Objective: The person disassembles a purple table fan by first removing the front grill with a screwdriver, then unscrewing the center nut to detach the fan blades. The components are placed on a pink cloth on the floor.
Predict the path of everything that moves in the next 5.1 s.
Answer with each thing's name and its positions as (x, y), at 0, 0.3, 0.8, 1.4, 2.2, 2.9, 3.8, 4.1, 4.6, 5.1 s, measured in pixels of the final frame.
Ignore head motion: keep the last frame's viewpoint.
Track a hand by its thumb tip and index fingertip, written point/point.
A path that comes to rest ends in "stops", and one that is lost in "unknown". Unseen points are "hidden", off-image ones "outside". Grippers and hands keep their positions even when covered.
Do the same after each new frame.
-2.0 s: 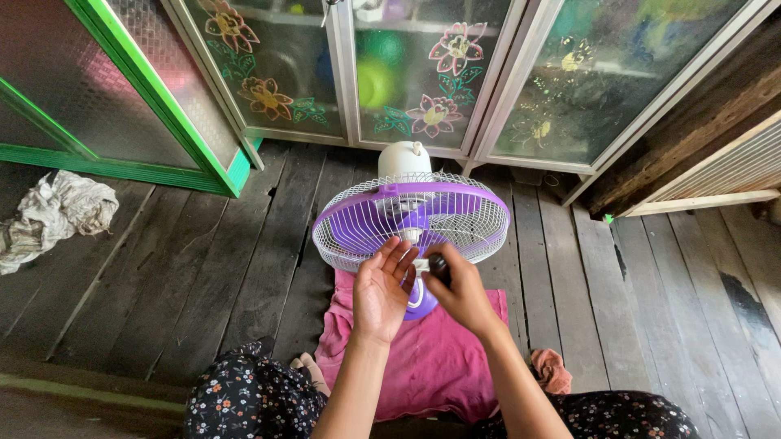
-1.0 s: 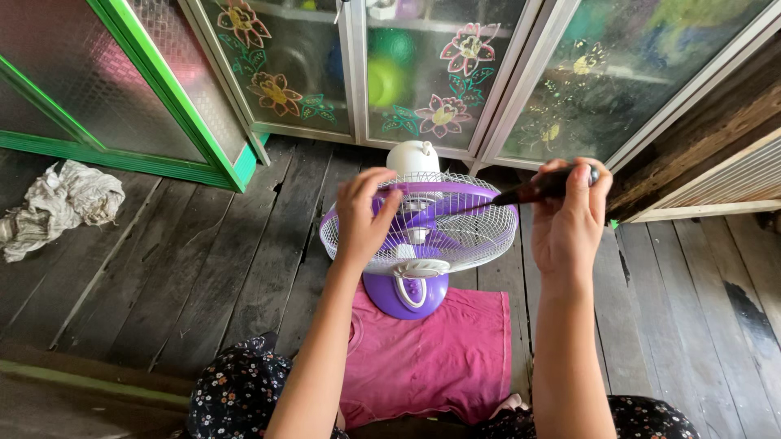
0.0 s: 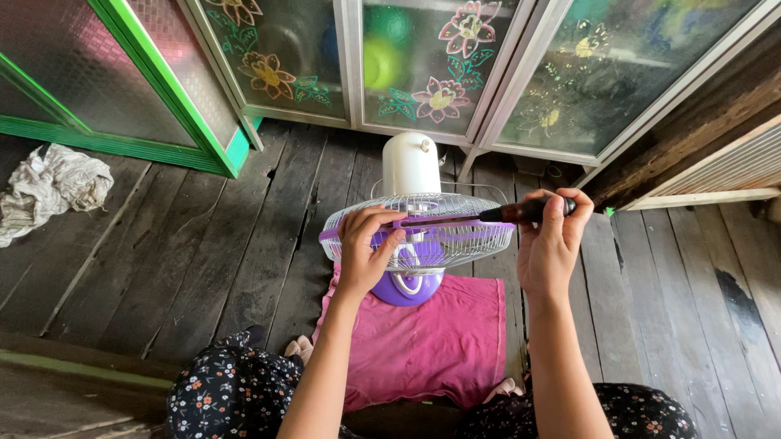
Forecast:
black-handled screwdriver: (503, 215) (501, 214) (490, 227) (487, 221) (487, 238) (488, 239) (488, 241) (488, 245) (489, 247) (488, 240)
left hand: (405, 231)/(402, 217) (405, 231)/(402, 218) (398, 233)/(396, 219) (400, 237)/(397, 224) (402, 241)/(399, 228) (402, 244)/(400, 230) (404, 247)/(402, 234) stops
right hand: (560, 197)/(563, 192) (554, 202)/(562, 193) (518, 237)/(513, 224) (517, 234)/(513, 213) (510, 227)/(517, 247) (508, 231)/(514, 251) (508, 243)/(512, 241) (508, 234)/(509, 256) (512, 226)/(507, 251) (509, 236)/(505, 237)

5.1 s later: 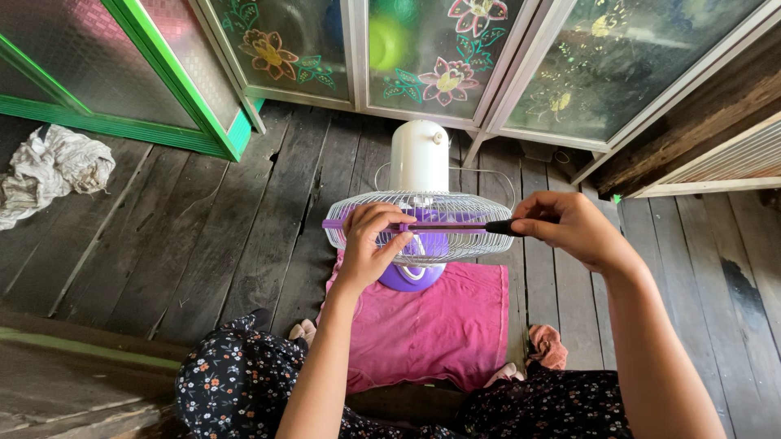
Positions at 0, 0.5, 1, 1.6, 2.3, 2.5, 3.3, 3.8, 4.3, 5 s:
black-handled screwdriver: (497, 227) (497, 231) (499, 237) (499, 237) (495, 234) (494, 235) (497, 237) (503, 240) (513, 234) (518, 240)
right hand: (518, 222)/(513, 223) (514, 224)/(517, 236) (514, 228)/(512, 248) (513, 229)/(511, 238) (510, 245)/(511, 232) (507, 237)/(513, 240) (506, 244)/(507, 235) (497, 252)/(506, 232) (498, 246)/(501, 231) (497, 251)/(499, 237)

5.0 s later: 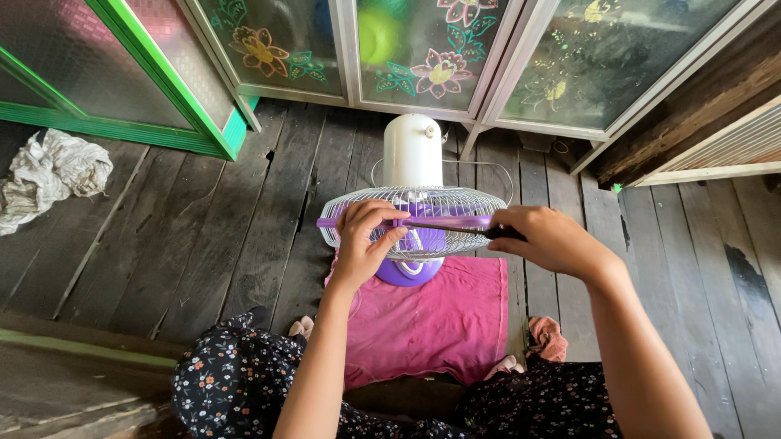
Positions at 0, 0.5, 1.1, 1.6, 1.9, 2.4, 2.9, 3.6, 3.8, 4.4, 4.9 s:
purple and white table fan: (411, 209) (414, 208) (412, 215) (415, 217) (417, 205) (422, 201) (421, 198) stops
white wire front grill: (415, 244) (419, 238) (415, 230) (418, 238) (426, 233) (432, 230) (428, 229) (426, 230) (425, 231) (426, 233) (429, 240)
black-handled screwdriver: (494, 233) (438, 319) (433, 323) stops
left hand: (406, 230)/(404, 216) (405, 230)/(402, 215) (400, 239)/(398, 227) (406, 243)/(403, 229) (412, 230)/(409, 215) (421, 218)/(416, 202) (423, 209)/(421, 200) stops
right hand: (490, 244)/(493, 229) (446, 326)/(424, 310) (441, 344)/(438, 338) (415, 317)/(409, 304) (421, 281)/(420, 274) (438, 237)/(444, 221) (440, 226)/(456, 213) (441, 233)/(460, 216) (442, 233)/(460, 220) (443, 244)/(465, 220) (448, 264)/(455, 239)

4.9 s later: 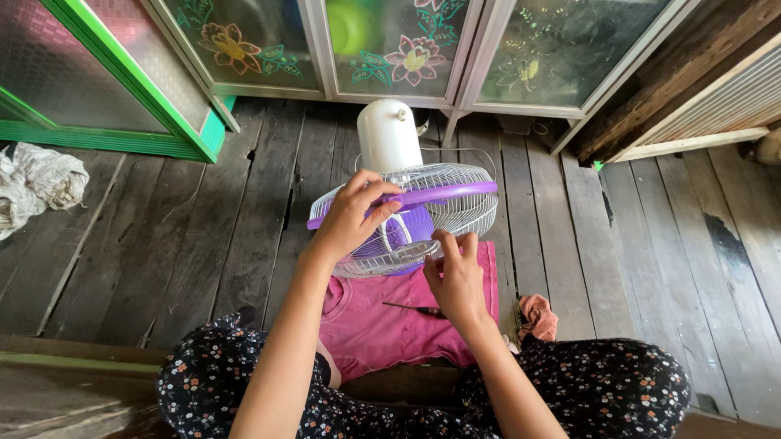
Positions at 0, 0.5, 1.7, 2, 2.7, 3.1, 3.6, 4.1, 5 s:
white wire front grill: (409, 238) (426, 257) (518, 267) (520, 251) (560, 236) stops
left hand: (401, 207)/(397, 194) (343, 242)/(333, 226) (450, 278)/(437, 265) (455, 265)/(441, 252) (446, 272)/(445, 268) (433, 271)/(433, 268) (417, 261)/(418, 256) (429, 249)/(432, 239) (404, 214)/(401, 204)
right hand: (430, 261)/(435, 235) (461, 279)/(467, 256) (567, 300)/(592, 299) (568, 297)/(560, 299) (548, 284)/(554, 290) (547, 283)/(537, 288) (523, 273)/(522, 270) (469, 234)/(475, 230) (447, 226)/(453, 208)

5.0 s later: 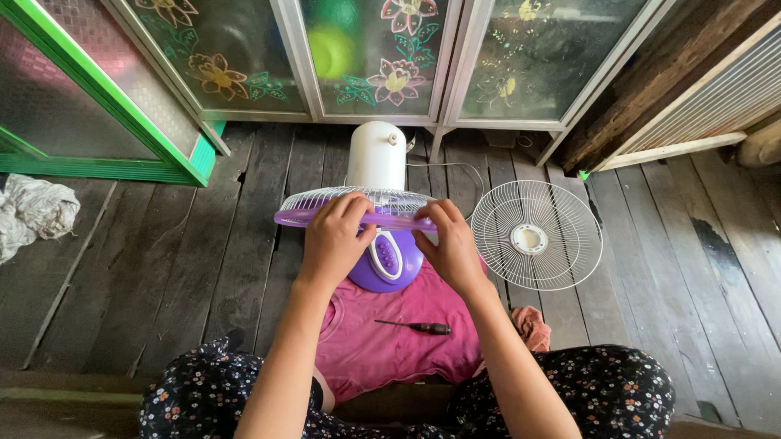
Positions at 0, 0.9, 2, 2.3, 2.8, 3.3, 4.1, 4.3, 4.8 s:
left hand: (371, 222)/(367, 211) (368, 223)/(368, 200) (358, 239)/(351, 227) (360, 241)/(360, 218) (359, 242)/(370, 206) (367, 232)/(385, 220) (377, 222)/(378, 195) (378, 206)/(377, 182) (373, 198)/(374, 172)
right hand: (414, 232)/(418, 215) (414, 230)/(420, 215) (394, 229)/(394, 233) (386, 232)/(387, 233) (389, 235)/(393, 229) (392, 234)/(396, 231) (422, 223)/(423, 217) (428, 224)/(429, 219) (403, 252)/(403, 240)

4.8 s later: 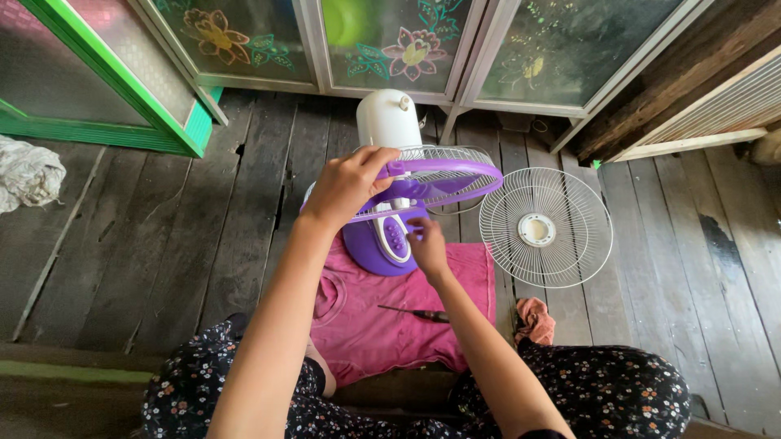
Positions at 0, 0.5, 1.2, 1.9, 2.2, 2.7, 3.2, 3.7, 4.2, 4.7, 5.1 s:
purple and white table fan: (397, 185) (397, 172) (388, 152) (392, 148) (380, 156) stops
white wire front grill: (542, 228) (542, 228) (542, 228) (542, 228) (542, 228) (542, 228) (551, 233) (551, 236) (482, 262) (411, 287) (412, 295)
black-handled screwdriver: (419, 313) (419, 313) (419, 313) (419, 313) (419, 313) (419, 313) (426, 315) (416, 318) (493, 306) (520, 271) (454, 300)
left hand: (391, 182)/(394, 154) (382, 163)/(381, 131) (362, 77)/(355, 67) (353, 66)/(348, 51) (324, 91)/(314, 60) (459, 244)/(463, 242) (494, 268)/(489, 274) (505, 268)/(493, 253) (412, 303)/(409, 284) (365, 336)/(352, 308) (354, 307)/(356, 300)
right hand: (411, 237)/(412, 224) (414, 288)/(404, 266) (412, 289)/(402, 263) (387, 280)/(385, 262) (399, 283)/(396, 272) (451, 348)/(445, 335) (441, 346)/(440, 333) (437, 348)/(441, 339) (495, 302)/(487, 301) (539, 279)/(532, 279) (469, 306)/(461, 307)

